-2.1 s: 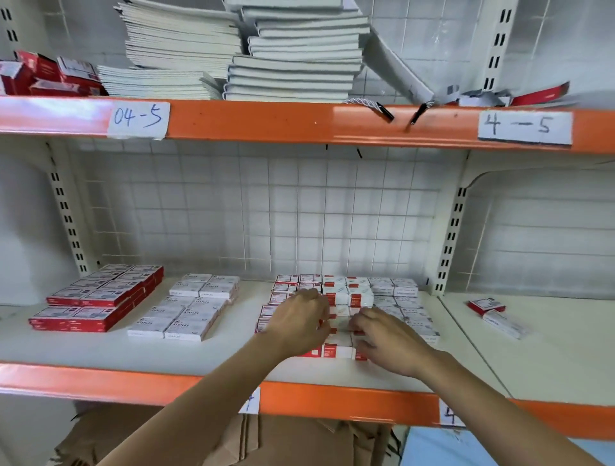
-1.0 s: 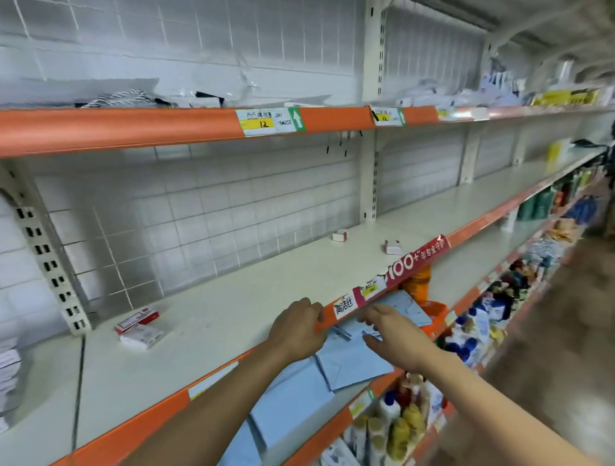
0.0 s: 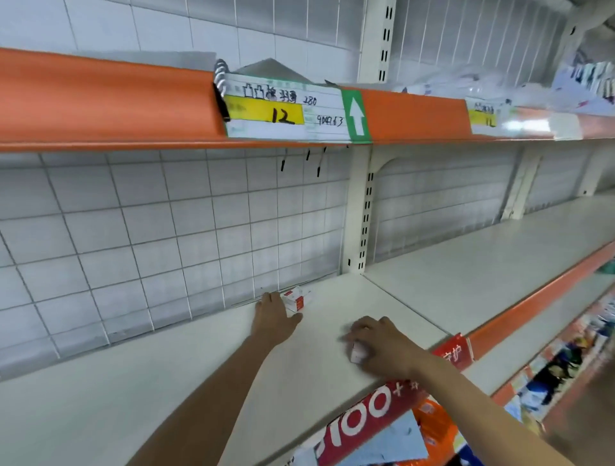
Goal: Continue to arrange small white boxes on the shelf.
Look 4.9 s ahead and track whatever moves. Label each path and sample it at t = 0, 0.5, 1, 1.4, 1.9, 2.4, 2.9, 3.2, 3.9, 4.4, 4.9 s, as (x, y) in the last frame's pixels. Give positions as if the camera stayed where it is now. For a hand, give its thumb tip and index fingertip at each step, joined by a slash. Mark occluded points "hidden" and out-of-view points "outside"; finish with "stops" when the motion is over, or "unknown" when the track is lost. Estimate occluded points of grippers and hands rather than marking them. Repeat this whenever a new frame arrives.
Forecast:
white paper clip box with red patch: (294, 300) (305, 313) (304, 344) (291, 360) (170, 433) outside hidden hidden hidden hidden hidden
white paper clip box with red patch: (358, 352) (354, 347) (339, 348) (320, 352) (237, 403) outside hidden hidden hidden outside hidden
left hand: (300, 307)/(277, 292) (306, 322)/(298, 310) (301, 354)/(293, 335) (298, 368)/(277, 356) (170, 452)/(152, 422) outside unknown
right hand: (357, 357)/(338, 332) (357, 357)/(349, 333) (348, 340)/(328, 322) (309, 366)/(310, 335) (226, 427)/(220, 394) outside unknown

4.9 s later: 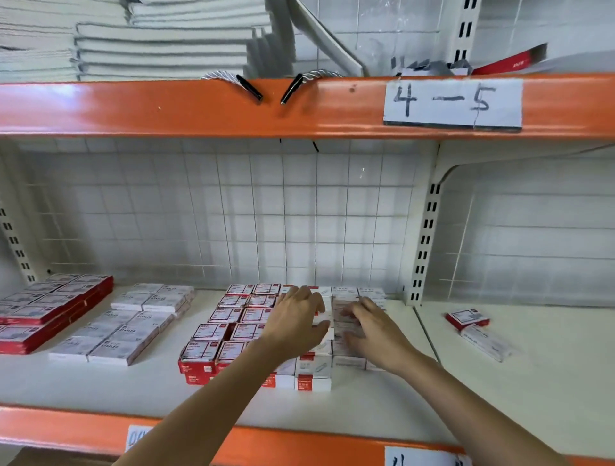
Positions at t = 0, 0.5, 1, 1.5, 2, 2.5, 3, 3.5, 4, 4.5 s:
red and white staple box: (467, 318) (467, 318) (473, 317) (447, 307) (323, 295) (151, 307) (70, 318) (6, 321) outside outside
flat white staple box: (486, 342) (476, 337) (509, 351) (481, 325) (363, 310) (225, 315) (164, 318) (117, 316) (111, 311) hidden
left hand: (331, 315)/(324, 300) (439, 320)/(434, 310) (476, 326)/(448, 304) (434, 315)/(430, 293) (321, 304)/(317, 283) (169, 317)/(168, 300) (96, 328)/(95, 307) (39, 334)/(34, 314) (6, 321)/(16, 297) outside
right hand: (338, 327)/(337, 304) (484, 336)/(481, 320) (524, 354)/(514, 334) (485, 331)/(479, 311) (362, 318)/(361, 291) (208, 325)/(217, 297) (153, 325)/(156, 302) (111, 318)/(122, 302) (88, 306)/(102, 287) (47, 309)/(53, 296)

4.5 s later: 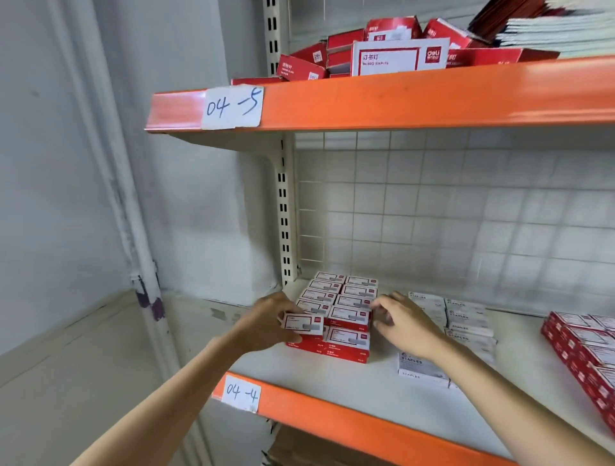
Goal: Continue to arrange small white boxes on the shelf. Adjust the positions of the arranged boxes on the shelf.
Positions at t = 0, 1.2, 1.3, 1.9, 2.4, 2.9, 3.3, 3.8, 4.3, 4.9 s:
left hand: (301, 335)/(304, 309) outside outside outside outside outside outside outside/(603, 337) (347, 308)/(350, 303) (303, 286)/(298, 280)
right hand: (371, 315)/(365, 302) outside outside outside outside outside outside outside (432, 335)/(420, 309) (370, 291)/(373, 285)

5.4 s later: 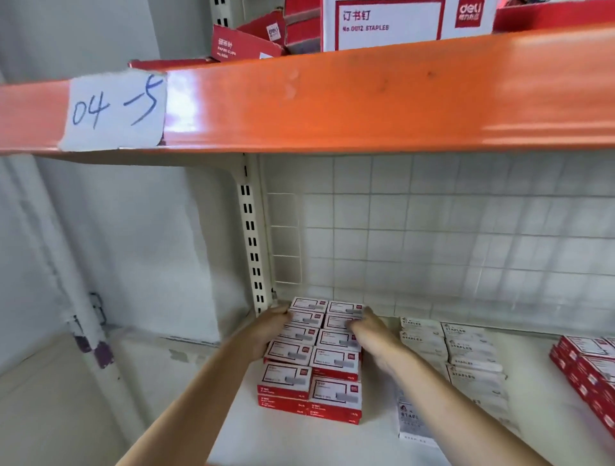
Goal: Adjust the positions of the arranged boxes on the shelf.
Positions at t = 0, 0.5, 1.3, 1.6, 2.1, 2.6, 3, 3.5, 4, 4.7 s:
left hand: (292, 315)/(305, 309) (301, 305)/(301, 302) (300, 301)/(310, 304) (288, 302)/(302, 310) (291, 325)/(305, 326) (283, 337)/(300, 337) (294, 385)/(299, 355) (292, 416)/(297, 373) (277, 402)/(284, 374) (291, 389)/(286, 374)
right hand: (347, 324)/(349, 314) (349, 316)/(358, 303) (347, 310)/(345, 307) (348, 316)/(360, 315) (346, 340)/(347, 333) (347, 353)/(352, 338) (343, 380)/(340, 364) (346, 409)/(337, 378) (354, 432)/(340, 383) (334, 401)/(352, 368)

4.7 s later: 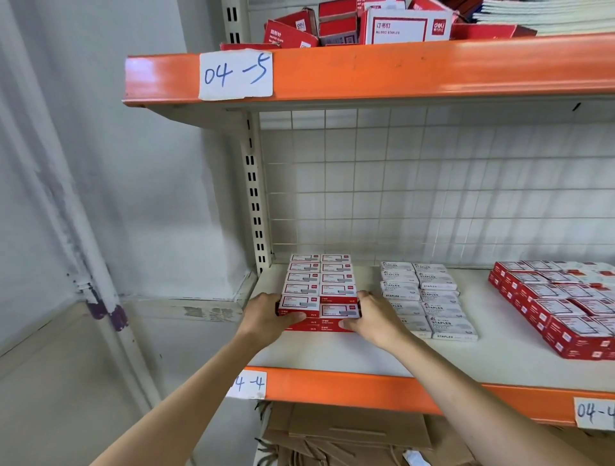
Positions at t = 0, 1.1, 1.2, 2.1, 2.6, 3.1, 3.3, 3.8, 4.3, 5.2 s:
left hand: (305, 312)/(298, 304) (379, 273)/(380, 262) (386, 272)/(380, 260) (392, 295)/(401, 286) (387, 293)/(400, 283) (381, 274)/(372, 274) (381, 278)/(376, 285) (381, 275)/(382, 282) (385, 266)/(385, 277) (393, 294)/(391, 287)
right hand: (337, 319)/(348, 297) (448, 279)/(438, 261) (446, 274)/(445, 255) (417, 294)/(419, 279) (420, 292)/(418, 275) (449, 272)/(453, 285) (445, 273)/(446, 287) (444, 269)/(453, 287) (434, 267)/(431, 269) (453, 296)/(454, 305)

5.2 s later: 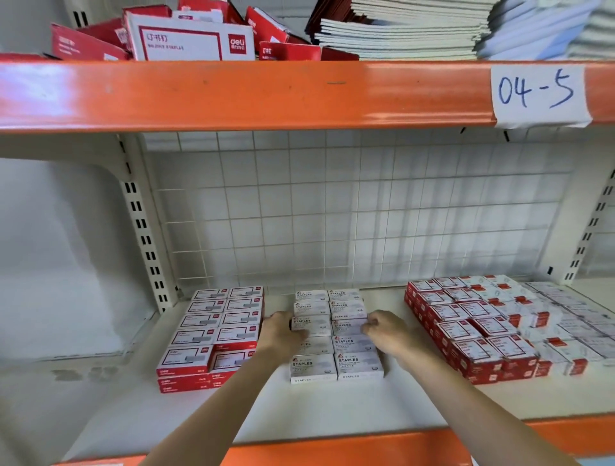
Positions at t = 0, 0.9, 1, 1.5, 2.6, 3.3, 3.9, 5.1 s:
left hand: (304, 328)/(304, 320) (287, 349)/(289, 344) (288, 350)/(294, 349) (295, 361)/(294, 351) (389, 325)/(383, 310) (426, 289)/(420, 296) (426, 286)/(403, 281) (424, 298)/(423, 299)
right hand: (364, 324)/(364, 335) (374, 343)/(373, 354) (373, 346)/(371, 355) (375, 361)/(382, 368) (449, 318)/(436, 295) (525, 293)/(505, 286) (510, 285)/(501, 284) (523, 290)/(515, 290)

